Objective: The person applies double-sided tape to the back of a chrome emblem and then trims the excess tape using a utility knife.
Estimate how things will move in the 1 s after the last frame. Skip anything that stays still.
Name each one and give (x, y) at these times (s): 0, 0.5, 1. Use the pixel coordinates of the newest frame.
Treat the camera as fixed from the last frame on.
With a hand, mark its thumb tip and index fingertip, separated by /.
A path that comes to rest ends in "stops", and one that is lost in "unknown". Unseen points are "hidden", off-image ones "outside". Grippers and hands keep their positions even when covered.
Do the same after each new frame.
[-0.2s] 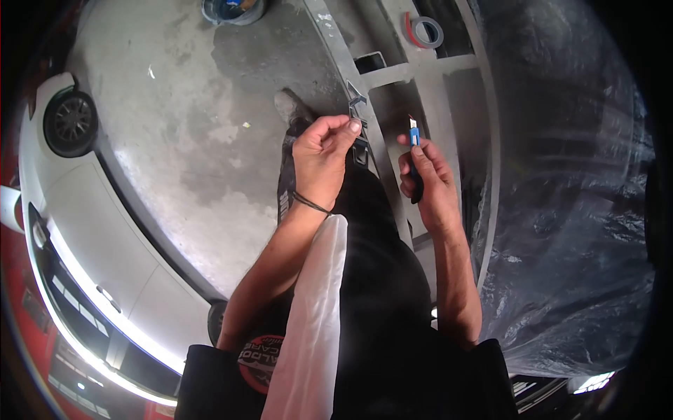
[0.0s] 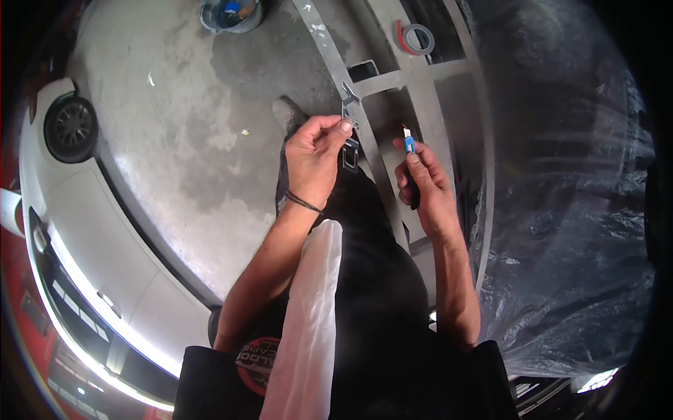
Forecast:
chrome emblem: (348, 103) (367, 105) (343, 95)
left hand: (348, 124)/(346, 120) (364, 135)/(372, 137) (361, 129)/(357, 131)

